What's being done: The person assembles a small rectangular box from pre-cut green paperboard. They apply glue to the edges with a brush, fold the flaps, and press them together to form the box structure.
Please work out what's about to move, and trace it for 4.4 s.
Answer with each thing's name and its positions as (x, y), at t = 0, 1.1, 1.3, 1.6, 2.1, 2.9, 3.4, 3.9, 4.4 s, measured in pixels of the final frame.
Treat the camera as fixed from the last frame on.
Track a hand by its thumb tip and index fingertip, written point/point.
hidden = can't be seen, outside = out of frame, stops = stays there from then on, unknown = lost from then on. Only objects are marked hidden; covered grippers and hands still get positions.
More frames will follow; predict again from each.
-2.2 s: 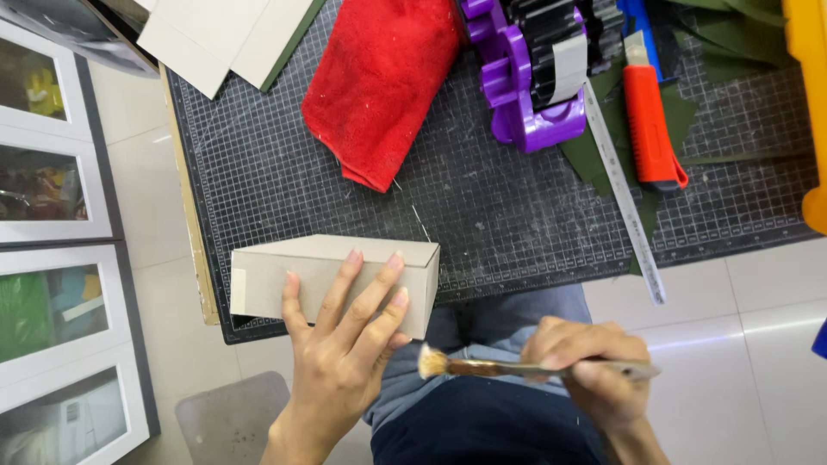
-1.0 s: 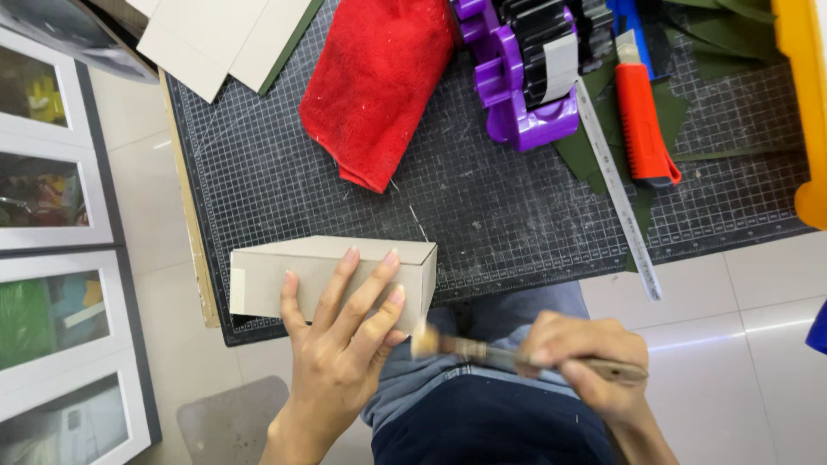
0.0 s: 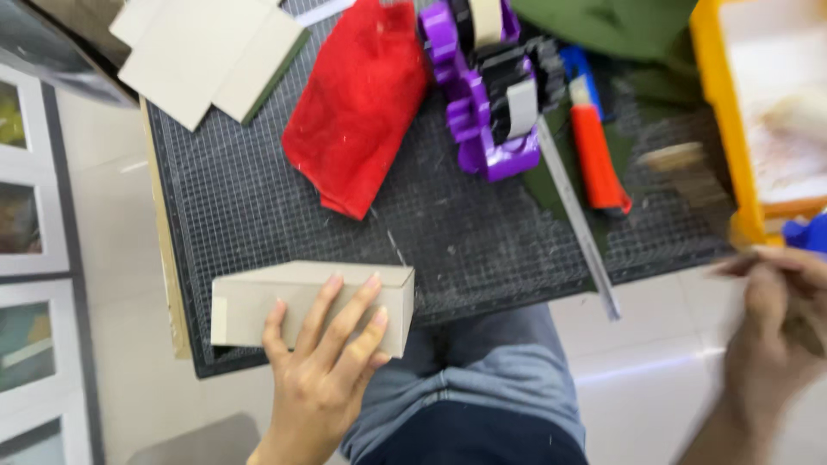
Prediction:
glue brush with wooden handle: (737, 232) (780, 222) stops
piece of masking tape: (521, 107) (483, 120) (419, 295) (421, 317) (416, 328) (416, 320) (415, 320) (388, 319) (390, 315)
left hand: (385, 352)/(383, 316) (395, 345)/(387, 310) (401, 349)/(388, 326) (397, 344)/(381, 332) (397, 339)/(370, 340) (388, 334)/(389, 336) (392, 332)/(390, 345) (391, 330)/(390, 354) (395, 328)/(390, 356)
right hand: (738, 286)/(737, 271) (498, 138)/(509, 136) (450, 281)/(447, 285) (452, 312)/(451, 319) (446, 324)/(446, 327) (443, 324)/(445, 323) (447, 311)/(447, 316) (415, 309)/(422, 310) (413, 297)/(424, 307)

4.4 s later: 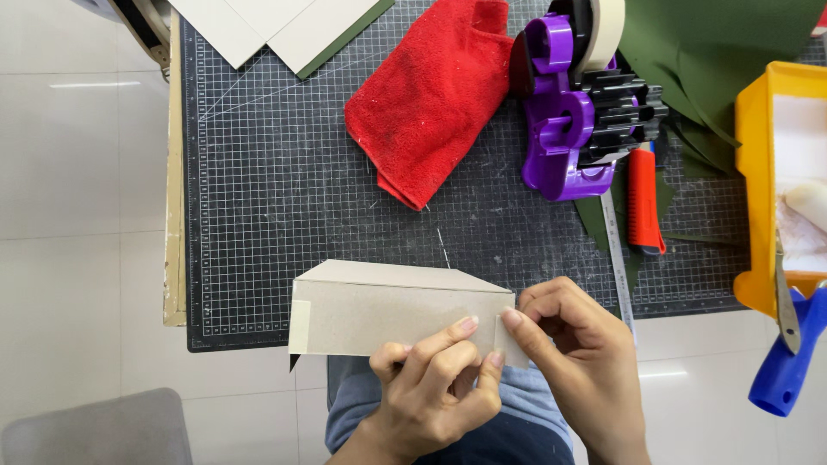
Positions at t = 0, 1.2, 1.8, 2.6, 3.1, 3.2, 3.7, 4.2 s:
small cardboard box with green lining: (402, 311) (442, 333) (452, 336) (463, 327) (475, 327) (473, 333) (479, 343) (494, 337)
piece of masking tape: (512, 340) (512, 342) (506, 340) (496, 329) (501, 319) (499, 322) (504, 329) hidden
left hand: (489, 350)/(488, 380) (485, 367)/(501, 336) (512, 366)/(495, 358) (513, 360)/(500, 359) (517, 362)/(509, 341) (514, 361)/(508, 340) (504, 364)/(519, 329) (476, 351)/(498, 313)
right hand: (510, 320)/(522, 332) (545, 309)/(508, 339) (520, 328)/(498, 351) (510, 324)/(495, 325) (514, 317)/(497, 312) (514, 327)/(498, 312) (510, 349)/(511, 306) (503, 303)/(552, 203)

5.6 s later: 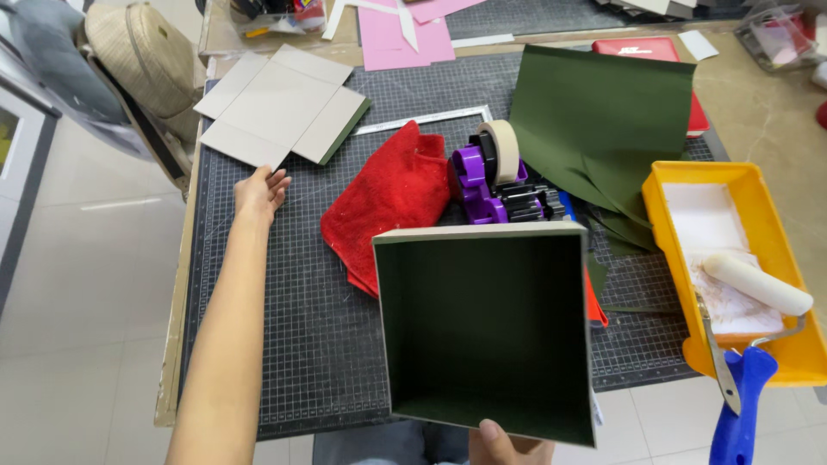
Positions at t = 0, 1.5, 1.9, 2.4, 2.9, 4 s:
small cardboard box with green lining: (486, 331) (296, 131) stops
flat cross-shaped cardboard blank with green backing: (279, 107) (174, 340) (310, 262) (396, 406) (332, 368) (366, 405)
left hand: (267, 163)/(276, 169) (155, 447)/(138, 413) (345, 373)/(344, 356) (368, 409)/(340, 384) (253, 375)/(233, 396) (234, 387)/(182, 358)
right hand: (484, 417)/(521, 369) (349, 211)/(326, 225) (411, 339)/(411, 323) (474, 392)/(465, 372) (421, 351)/(444, 307) (469, 408)/(433, 362)

